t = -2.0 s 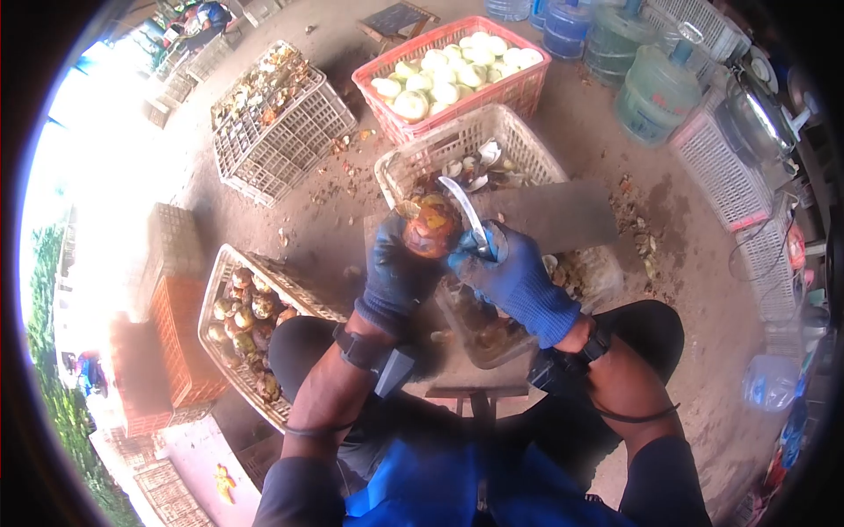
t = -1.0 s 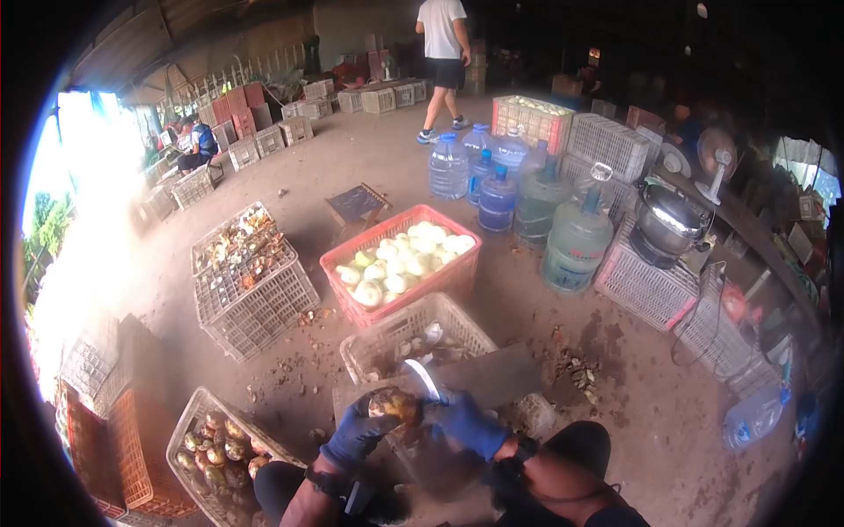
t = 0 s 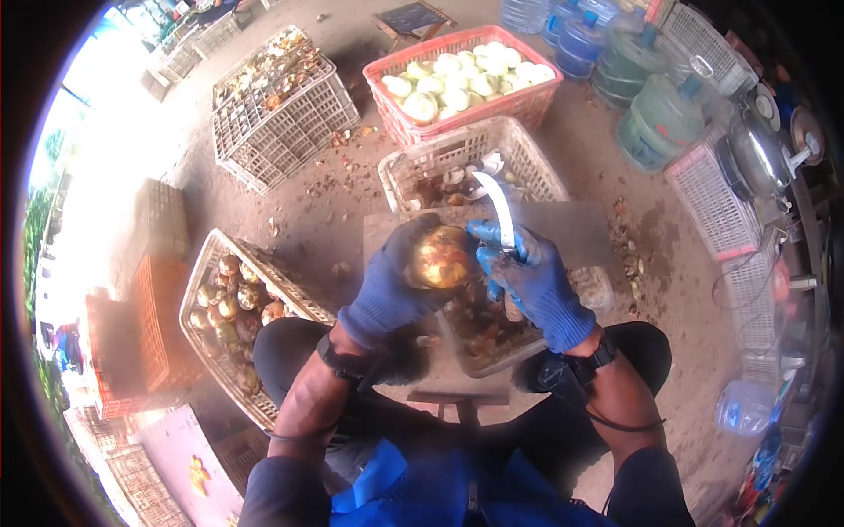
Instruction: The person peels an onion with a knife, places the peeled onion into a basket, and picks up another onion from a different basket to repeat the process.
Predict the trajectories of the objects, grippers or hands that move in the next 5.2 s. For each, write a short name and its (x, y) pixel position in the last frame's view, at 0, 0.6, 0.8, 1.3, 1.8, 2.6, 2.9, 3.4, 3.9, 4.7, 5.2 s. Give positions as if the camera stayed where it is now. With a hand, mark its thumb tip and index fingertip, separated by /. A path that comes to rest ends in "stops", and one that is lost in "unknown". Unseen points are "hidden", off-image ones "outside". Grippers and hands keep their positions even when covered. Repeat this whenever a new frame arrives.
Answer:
onion: (440, 258) (442, 255) (440, 255) (439, 260) (435, 260) (439, 255) (438, 254) (437, 257) (419, 227) (453, 236) (440, 230)
curved knife: (506, 233) (508, 238) (493, 257) (467, 274) (457, 271) (456, 269) (456, 269) (465, 281) (494, 302) (510, 263) (491, 264)
left hand: (456, 292)/(430, 219) (458, 289)/(430, 221) (446, 277)/(420, 229) (450, 286)/(430, 240) (448, 281)/(432, 239) (454, 280)/(436, 238) (455, 279)/(433, 240) (451, 266)/(441, 256) (430, 230)/(435, 215) (455, 254)/(466, 220) (448, 232)/(461, 219)
right hand: (488, 259)/(478, 230) (496, 255)/(495, 232) (486, 275)/(492, 260) (466, 289)/(477, 281) (462, 289)/(465, 281) (462, 282)/(465, 282) (462, 281)/(462, 281) (467, 300)/(475, 296) (501, 320)/(504, 310) (501, 289)/(497, 279) (475, 289)/(484, 285)

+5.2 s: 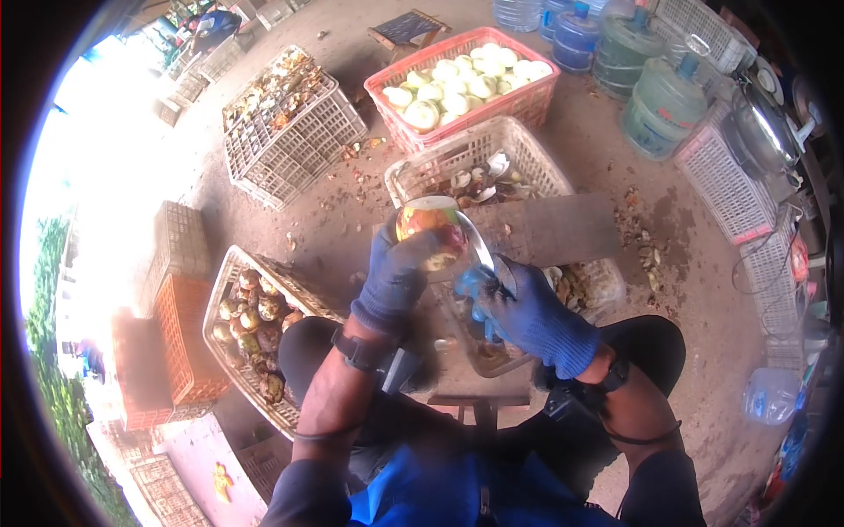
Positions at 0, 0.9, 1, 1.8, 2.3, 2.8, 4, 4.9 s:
onion: (430, 231) (414, 217) (429, 227) (447, 240) (447, 242) (448, 239) (444, 240) (462, 244)
curved knife: (485, 261) (503, 232) (499, 230) (490, 234) (488, 235) (491, 227) (499, 226) (512, 218)
left hand: (437, 232)/(451, 219) (412, 219)/(423, 191) (430, 232)/(435, 201) (440, 235)/(453, 225) (445, 237)/(462, 229) (444, 240)/(458, 224) (440, 237)/(460, 228) (456, 237)/(465, 217)
right hand: (470, 285)/(480, 282) (469, 260)/(479, 240) (466, 257)/(476, 235) (468, 263)/(483, 250) (471, 256)/(486, 244) (478, 247)/(487, 235) (477, 244)/(481, 236) (493, 235)/(494, 225)

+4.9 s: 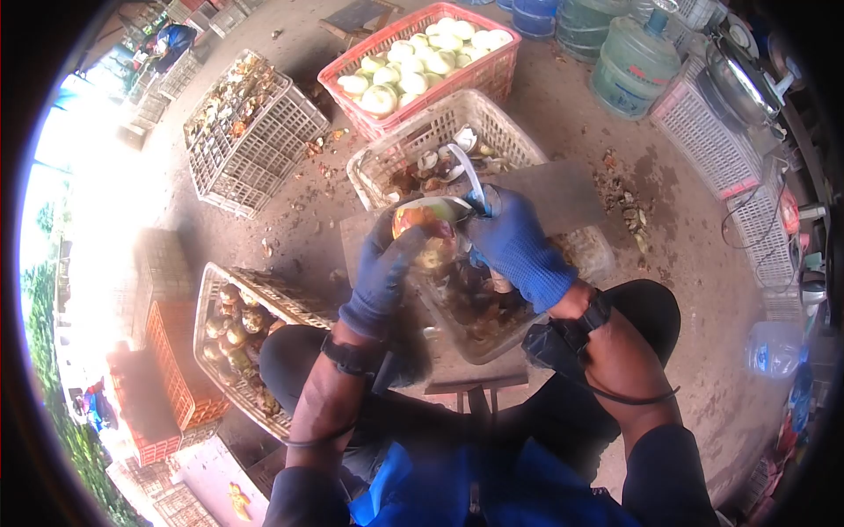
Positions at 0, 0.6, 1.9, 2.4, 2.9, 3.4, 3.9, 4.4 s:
onion: (426, 233) (425, 229) (409, 234) (424, 248) (436, 260) (422, 241) (418, 242) (447, 274)
curved knife: (480, 196) (480, 195) (505, 202) (480, 219) (486, 216) (513, 199) (513, 206) (494, 245)
left hand: (416, 228)/(427, 203) (442, 237)/(422, 203) (404, 228)/(423, 211) (385, 230)/(435, 213) (431, 237)/(446, 226) (417, 238)/(421, 207) (414, 246)/(417, 204) (458, 304)/(471, 237)
right hand: (460, 218)/(462, 206) (461, 218)/(468, 211) (478, 219)/(488, 197) (471, 233)/(468, 246) (470, 232)/(471, 249) (496, 208)/(496, 218) (492, 237)/(503, 223) (473, 274)/(483, 256)

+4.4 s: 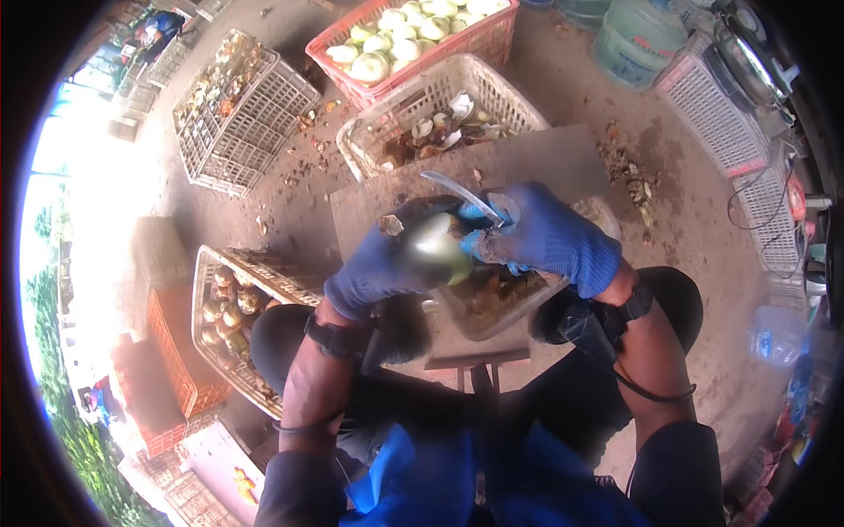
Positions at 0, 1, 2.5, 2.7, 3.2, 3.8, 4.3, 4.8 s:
onion: (439, 248) (436, 253) (431, 245) (424, 235) (423, 233) (424, 228) (422, 209) (468, 169)
curved knife: (491, 215) (491, 214) (477, 212) (479, 206) (487, 200) (480, 201) (487, 192) (538, 150)
left hand: (452, 280)/(466, 206) (438, 283)/(441, 207) (422, 261)/(443, 201) (411, 241)/(434, 195) (407, 229)/(432, 203) (404, 221)/(434, 195) (317, 178)/(403, 164) (218, 166)/(340, 112)
right hand: (468, 248)/(480, 227) (473, 252)/(460, 224) (464, 245)/(462, 207) (464, 240)/(459, 207) (461, 227)/(461, 222) (458, 221)/(461, 231) (476, 206)/(464, 222) (529, 170)/(506, 179)

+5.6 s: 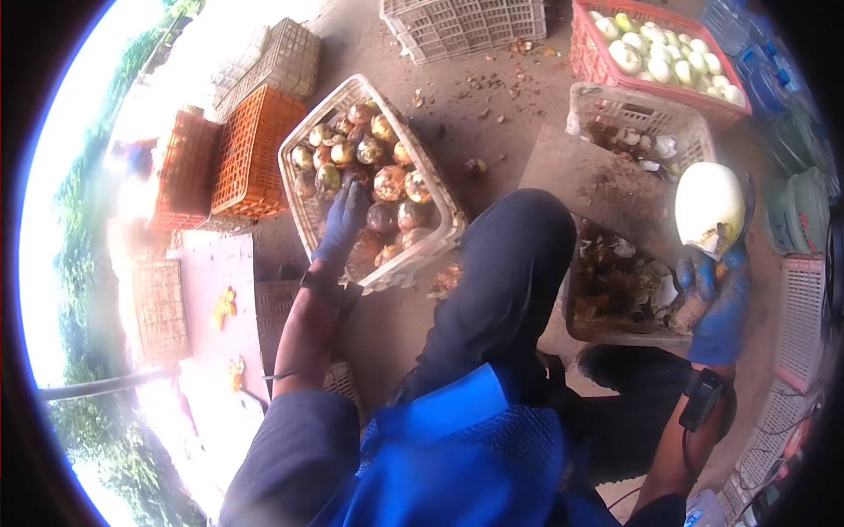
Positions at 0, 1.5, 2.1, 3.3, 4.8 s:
onion: (709, 207) (677, 202) (666, 190) (670, 212) (640, 151)
curved knife: (736, 240) (700, 254) (691, 249) (715, 250) (739, 223)
left hand: (356, 186)/(362, 175) (324, 286)/(310, 279) (324, 259)/(335, 264) (382, 217)/(360, 191) (644, 136)/(649, 136)
right hand: (733, 241)/(715, 216) (712, 233)/(692, 208) (704, 221)/(686, 197) (710, 239)/(685, 221) (720, 223)/(710, 227)

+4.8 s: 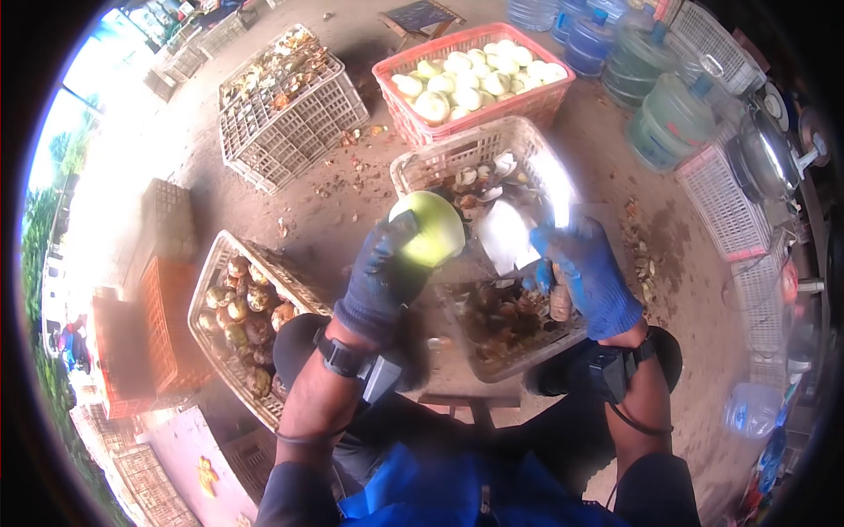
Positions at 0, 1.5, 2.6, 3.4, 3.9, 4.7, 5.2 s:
onion: (426, 229) (482, 256) (461, 250) (460, 259) (461, 266) (418, 214) (428, 123)
curved knife: (562, 220) (610, 219) (498, 268) (493, 272) (492, 269) (504, 271) (502, 289)
left hand: (413, 223)/(438, 202) (456, 237)/(498, 231) (435, 236)/(472, 222) (416, 235)/(467, 230) (433, 244)/(471, 240) (402, 198)/(425, 192) (434, 109)/(433, 104)
right hand: (537, 237)/(534, 243) (595, 205)/(564, 191) (503, 287)/(506, 253) (501, 278)/(504, 262) (508, 275)/(509, 261) (505, 285)/(517, 276) (503, 297)/(514, 286)

